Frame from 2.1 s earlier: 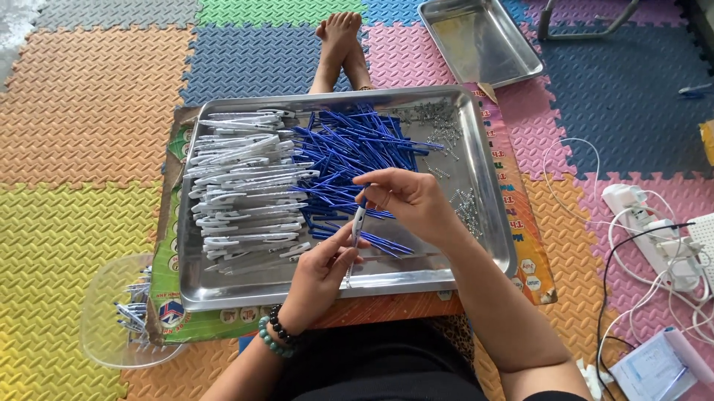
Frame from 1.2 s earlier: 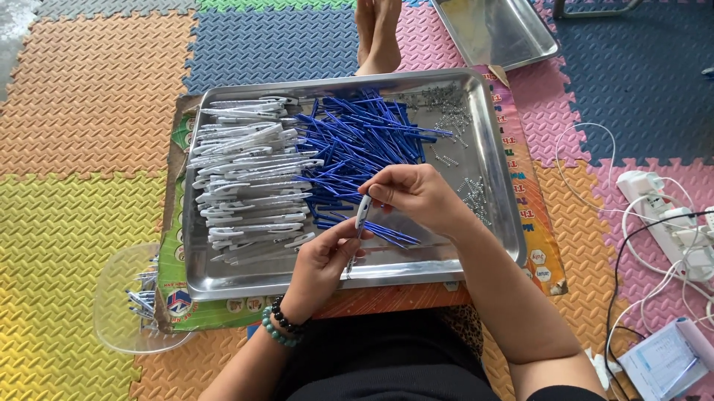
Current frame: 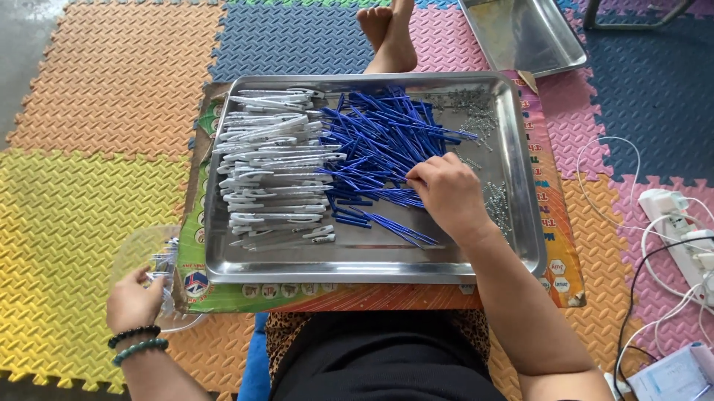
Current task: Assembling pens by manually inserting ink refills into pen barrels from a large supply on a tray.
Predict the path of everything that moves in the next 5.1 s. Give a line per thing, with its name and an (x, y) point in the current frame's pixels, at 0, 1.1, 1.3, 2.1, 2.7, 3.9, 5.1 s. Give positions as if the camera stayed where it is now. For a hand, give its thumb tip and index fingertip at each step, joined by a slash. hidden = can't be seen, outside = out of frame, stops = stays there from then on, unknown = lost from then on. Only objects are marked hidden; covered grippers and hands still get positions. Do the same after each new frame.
white pen barrel: hidden (311, 241) (339, 226) (376, 227) (383, 228) (357, 213) (377, 225)
blue ink refill: hidden hidden hidden hidden hidden (387, 242) (393, 181)
left hand: (161, 280)/(146, 270) (298, 246)/(301, 239) (339, 239)/(345, 224) (384, 240)/(383, 214) (389, 243)/(387, 216) (365, 228)/(358, 203) (383, 240)/(378, 215)
right hand: (413, 179)/(413, 178) (481, 203)/(486, 199) (480, 204)/(485, 202) (473, 212)/(465, 192) (447, 242)/(447, 238) (391, 232)/(391, 230) (391, 197)/(388, 174)

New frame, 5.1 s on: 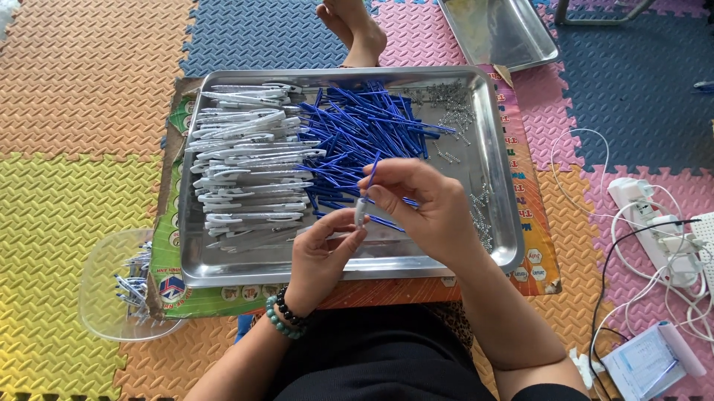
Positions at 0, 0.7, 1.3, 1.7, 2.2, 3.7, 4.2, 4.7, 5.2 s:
white pen barrel: (359, 221) (329, 209) (356, 216) (357, 216) (356, 217) (356, 216) (357, 218) (359, 218) (190, 252)
short blue pen plunger: hidden hidden (369, 150) (364, 162) (368, 171) (363, 183) hidden hidden hidden
left hand: (365, 235)/(359, 210) (338, 223)/(325, 197) (361, 232)/(357, 204) (361, 232)/(358, 205) (361, 232)/(358, 205) (359, 232)/(358, 207) (359, 233)/(358, 209) (361, 234)/(360, 210) (232, 227)/(216, 200)
right hand: (370, 191)/(366, 168) (344, 222)/(343, 213) (374, 174)/(374, 132) (376, 178)/(364, 153) (369, 186)/(368, 163) (370, 182)/(357, 176) (371, 186)/(361, 182) (373, 190)/(369, 187) (371, 193)/(369, 187)

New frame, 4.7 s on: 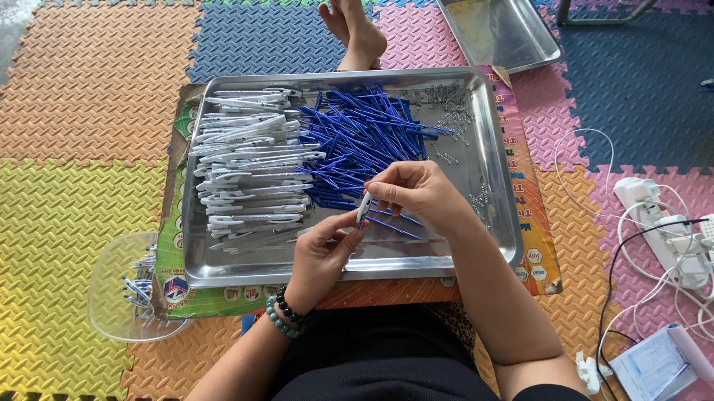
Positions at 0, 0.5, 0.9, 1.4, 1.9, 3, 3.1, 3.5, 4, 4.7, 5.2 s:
white pen barrel: (360, 218) (196, 253) (101, 272) hidden hidden hidden hidden hidden hidden hidden hidden
white pen barrel: hidden (292, 237) (292, 237) (292, 237) (307, 221) (363, 228) (363, 230) (354, 222) (332, 213) (346, 218) (357, 224)
left hand: (363, 235)/(362, 210) (236, 227)/(221, 201) (104, 293)/(99, 283) (266, 242)/(274, 232) (300, 229)/(306, 214) (363, 238)/(367, 212) (362, 241)/(367, 215) (358, 238)/(358, 207) (337, 226)/(334, 194) (351, 235)/(349, 199) (357, 240)/(358, 203)
right hand: (374, 191)/(370, 188) (373, 194)/(371, 188) (377, 208)/(382, 210) (377, 215)/(377, 212) (444, 160)/(446, 153) (370, 203)/(371, 198) (369, 208)/(367, 204) (431, 171)/(426, 169) (437, 188)/(442, 185) (423, 175)/(426, 173) (375, 174)/(375, 160)

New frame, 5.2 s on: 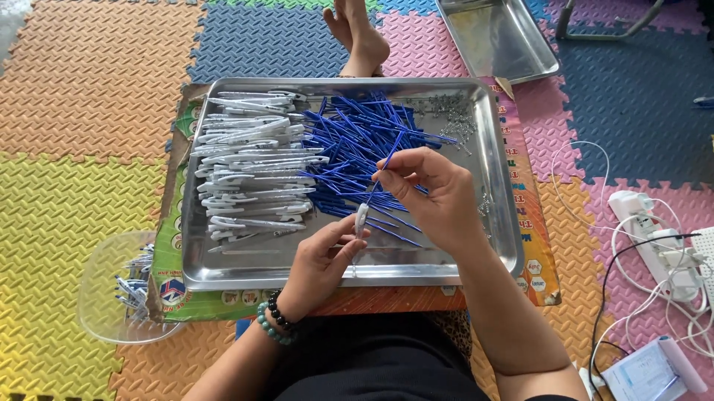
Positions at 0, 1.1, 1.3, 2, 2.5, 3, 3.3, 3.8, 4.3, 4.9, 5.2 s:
white pen barrel: (359, 228) (337, 218) (338, 219) (342, 221) (352, 224) (355, 226) (356, 227) (362, 228) (362, 227) (360, 223) (361, 221)
short blue pen plunger: hidden hidden hidden hidden (430, 168) (410, 196) (382, 216) (380, 186) (386, 182) (380, 194) (380, 192)
left hand: (359, 244)/(361, 207) (341, 232)/(331, 195) (341, 232)/(333, 197) (347, 238)/(337, 201) (356, 239)/(354, 206) (358, 243)/(357, 212) (360, 245)/(358, 212) (361, 247)/(363, 213) (356, 244)/(362, 214) (351, 240)/(358, 215) (351, 241)/(357, 215)
right hand: (380, 179)/(381, 164) (401, 212)/(403, 208) (430, 196)/(430, 181) (424, 189)/(428, 188) (424, 173)/(426, 160) (401, 203)/(409, 196) (378, 228)/(378, 210) (373, 198)/(379, 166) (385, 190)/(386, 174) (389, 183)/(384, 177) (391, 183)/(381, 174)

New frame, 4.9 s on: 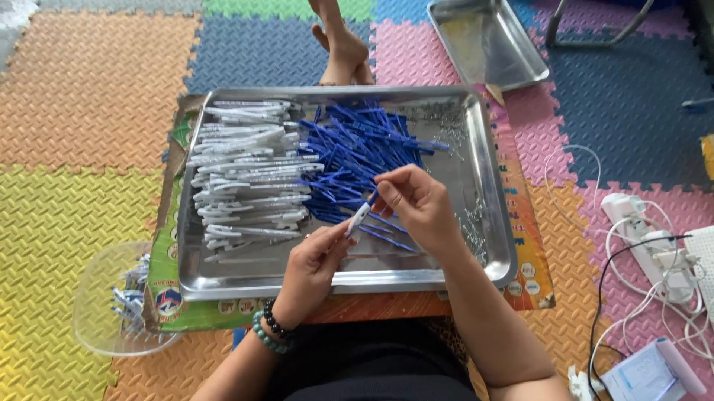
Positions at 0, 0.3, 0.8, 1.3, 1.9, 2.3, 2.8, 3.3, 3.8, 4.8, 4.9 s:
white pen barrel: hidden hidden hidden hidden hidden hidden hidden hidden (266, 235) (287, 223) (298, 223)
left hand: (345, 243)/(351, 218) (345, 243)/(350, 218) (344, 240)/(351, 214) (343, 240)/(349, 220) (344, 240)/(349, 222) (344, 239)/(349, 221) (340, 236)/(344, 214) (266, 244)/(262, 224) (117, 276)/(98, 258) (283, 224)/(280, 212) (304, 218)/(305, 200)
right hand: (381, 185)/(376, 180) (383, 186)/(373, 177) (383, 184)/(369, 177) (376, 189)/(369, 190) (371, 194)/(366, 202) (372, 192)/(364, 198) (376, 193)/(367, 186) (397, 241)/(391, 236) (413, 248)/(408, 236) (432, 190)/(437, 186) (431, 193)/(440, 188)

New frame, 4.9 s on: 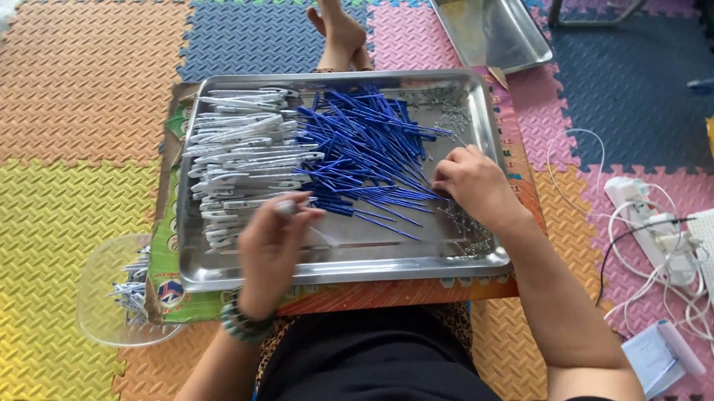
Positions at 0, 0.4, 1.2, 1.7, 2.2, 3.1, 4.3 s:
white pen barrel: (301, 217) (342, 220) (333, 218) (348, 218) (355, 223) (341, 218) (351, 220)
left hand: (307, 212)/(308, 194) (354, 221)/(353, 201) (343, 233)/(342, 205) (351, 238)/(348, 200) (355, 242)/(356, 204) (347, 239)/(340, 199) (353, 242)/(350, 202)
right hand: (435, 186)/(444, 180) (352, 201)/(351, 190) (358, 189)/(357, 187) (380, 165)/(378, 156) (388, 159)/(383, 143) (383, 153)/(386, 143) (369, 200)/(359, 179)

